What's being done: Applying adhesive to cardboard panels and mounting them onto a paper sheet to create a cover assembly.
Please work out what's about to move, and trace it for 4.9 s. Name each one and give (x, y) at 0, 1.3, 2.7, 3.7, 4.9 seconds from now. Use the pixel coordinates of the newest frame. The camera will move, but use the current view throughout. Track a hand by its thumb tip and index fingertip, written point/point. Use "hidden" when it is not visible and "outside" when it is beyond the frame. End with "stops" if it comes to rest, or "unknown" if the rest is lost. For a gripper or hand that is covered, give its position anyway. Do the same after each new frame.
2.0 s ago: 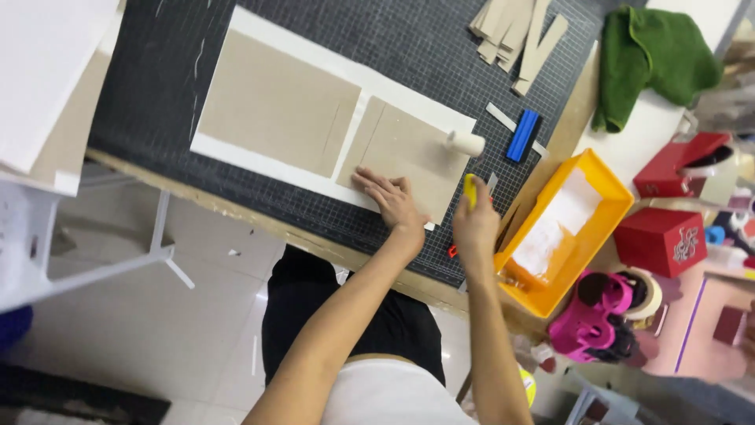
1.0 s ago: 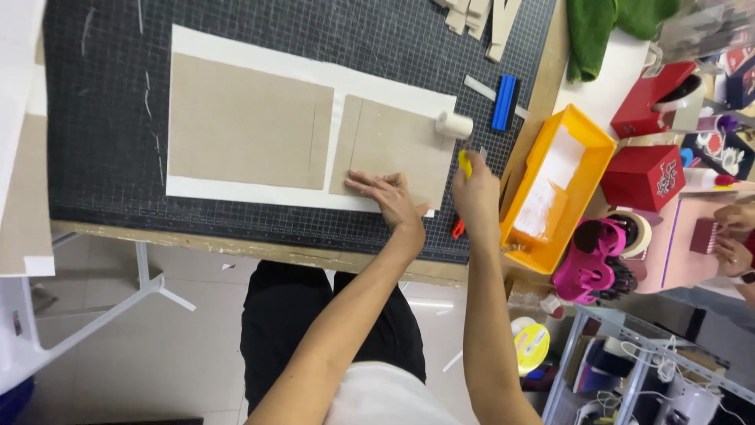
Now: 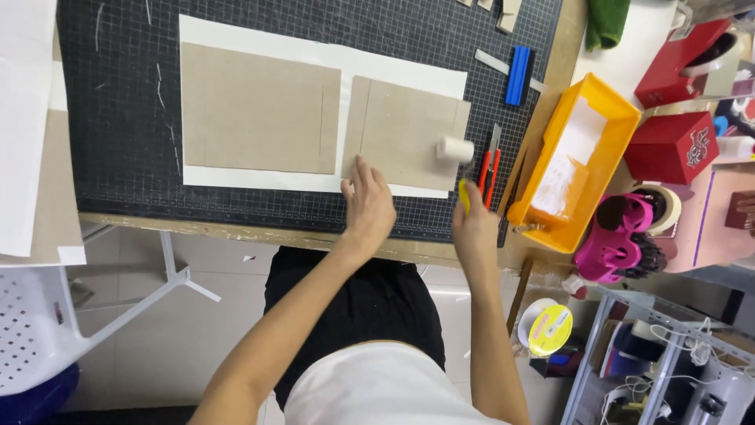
glue roller with yellow handle: (462, 176) (444, 128) (369, 104) (364, 150) (463, 182)
left hand: (374, 199)/(374, 172) (360, 204)/(365, 182) (354, 216)/(361, 193) (352, 107)/(363, 106) (368, 113)/(381, 132)
right hand: (460, 206)/(463, 184) (442, 159)/(445, 137) (367, 133)/(367, 116) (361, 183)/(363, 163) (485, 207)/(470, 183)

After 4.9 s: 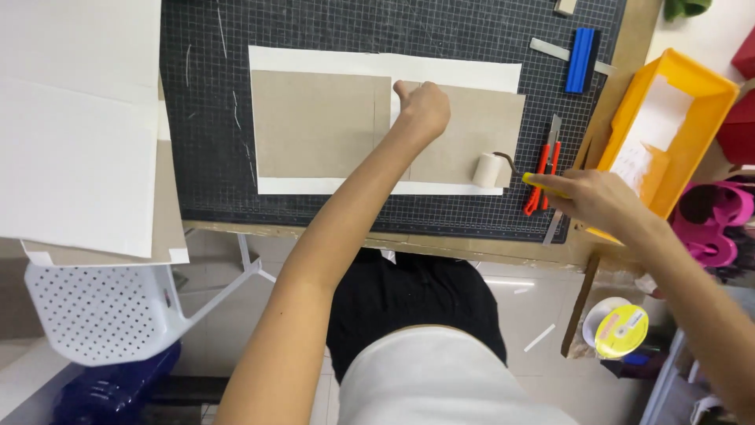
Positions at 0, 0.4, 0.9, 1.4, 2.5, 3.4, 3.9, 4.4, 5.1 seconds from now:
glue roller with yellow handle: (520, 176) (533, 174) (518, 178) (484, 172) (526, 166) (479, 186) (448, 111) (420, 148) (464, 207)
left hand: (421, 112)/(434, 129) (417, 110)/(431, 129) (416, 112)/(432, 124) (422, 106)/(435, 122) (400, 143)/(423, 131) (400, 201)/(413, 181) (396, 205)/(411, 180) (384, 194)/(392, 172) (340, 191)/(359, 170)
right hand: (545, 201)/(528, 176) (559, 191)/(537, 173) (539, 199)/(521, 177) (511, 189)/(482, 171) (520, 190)/(523, 171) (479, 210)/(479, 195) (447, 139)/(450, 120) (423, 174)/(426, 156) (471, 236)/(476, 217)

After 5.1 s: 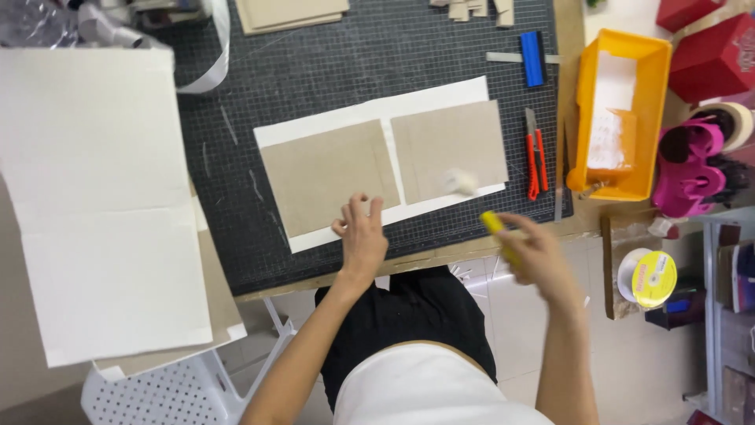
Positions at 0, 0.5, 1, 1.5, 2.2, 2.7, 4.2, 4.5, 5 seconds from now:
glue roller with yellow handle: (485, 213) (608, 190) stops
narrow grey cardboard strip: (383, 163) (383, 163) (383, 163) (384, 158) (396, 181) (399, 169) (385, 163) stops
left hand: (368, 231)/(380, 208) (329, 234)/(339, 203) (358, 216)/(364, 196) (353, 211)/(361, 200) (361, 211)/(361, 192) (353, 178)/(368, 147) (368, 186)/(375, 141) (366, 184)/(374, 140) (365, 177)/(376, 138)
right hand: (500, 235)/(497, 218) (575, 166)/(584, 141) (397, 167)/(396, 155) (392, 164)/(391, 162) (434, 178)/(421, 174) (414, 194)/(415, 181) (398, 193)/(394, 174) (400, 193)/(393, 174) (403, 193)/(387, 178)

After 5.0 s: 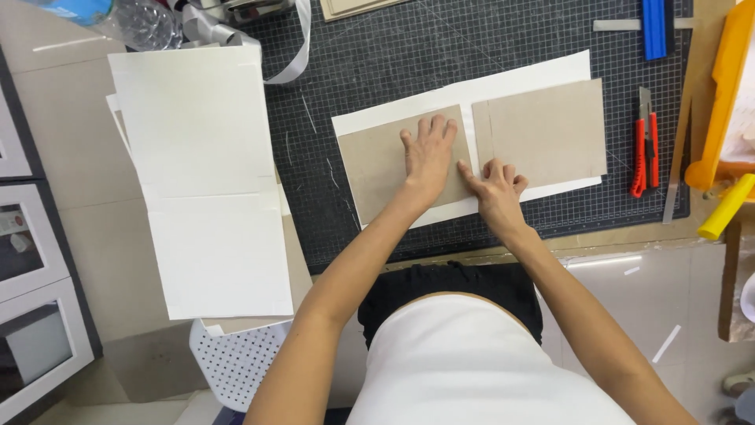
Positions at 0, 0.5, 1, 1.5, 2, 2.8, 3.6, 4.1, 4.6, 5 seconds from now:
square grey cardboard panel: (402, 165) (402, 165) (406, 166) (405, 165) (396, 169) (417, 166) (410, 164) stops
left hand: (438, 166)/(452, 126) (391, 130)/(398, 107) (378, 125)/(372, 126) (377, 125)/(371, 125) (365, 132)/(362, 130) (376, 106)/(413, 110) (426, 114)/(418, 107) (418, 110)/(416, 117) (418, 113)/(415, 116) (413, 119)/(415, 116)
right hand: (477, 184)/(461, 167) (471, 204)/(455, 191) (414, 236)/(413, 217) (398, 232)/(398, 216) (380, 236)/(394, 218) (455, 213)/(443, 221) (442, 201)/(432, 205) stops

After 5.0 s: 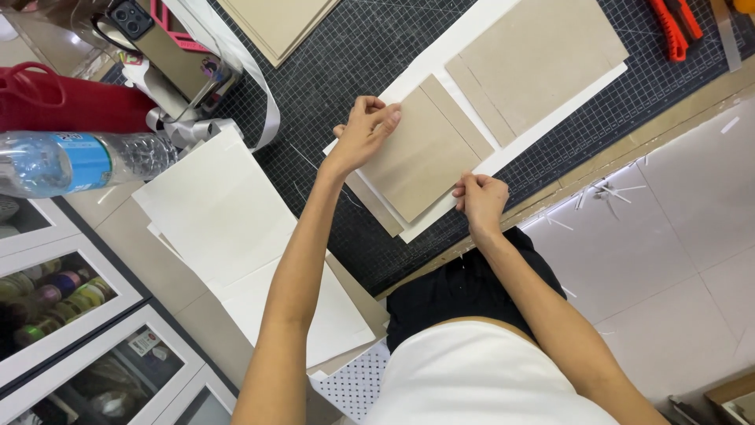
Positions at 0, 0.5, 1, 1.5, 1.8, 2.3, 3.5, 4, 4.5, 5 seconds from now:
left hand: (397, 116)/(399, 109) (421, 149)/(403, 112) (435, 142)/(416, 109) (439, 143)/(418, 115) (445, 145)/(420, 116) (398, 196)/(381, 177) (390, 234)/(378, 230) (393, 217)/(369, 216) (395, 211)/(372, 210) (394, 213)/(373, 209)
right hand: (465, 177)/(455, 183) (445, 127)/(446, 126) (428, 87)/(431, 89) (470, 130)/(468, 126) (470, 143)/(468, 135) (423, 169)/(418, 166) (369, 211)/(362, 192) (365, 176)/(346, 175) (360, 181)/(344, 175) (360, 180)/(346, 172)

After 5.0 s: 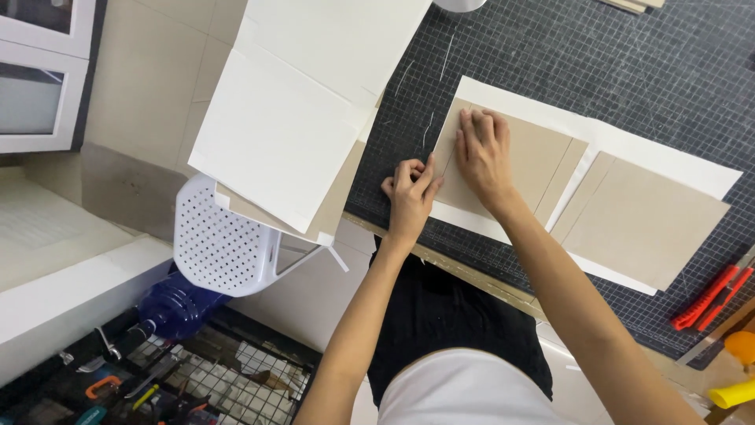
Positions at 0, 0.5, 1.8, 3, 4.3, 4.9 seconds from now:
square grey cardboard panel: (639, 222) (639, 222) (639, 222) (639, 222) (655, 234) (635, 225)
narrow grey cardboard strip: (582, 198) (582, 198) (582, 198) (592, 204) (610, 217) (588, 209)
narrow grey cardboard strip: (690, 246) (690, 246) (690, 246) (694, 253) (720, 260) outside
left hand: (442, 180)/(435, 158) (442, 195)/(435, 158) (497, 148)/(491, 112) (574, 221)/(578, 204) (593, 222)/(593, 222) (574, 210)/(574, 214)
right hand: (459, 129)/(461, 110) (447, 134)/(461, 108) (526, 153)/(553, 132) (706, 260)/(700, 255) (736, 263)/(731, 259) outside

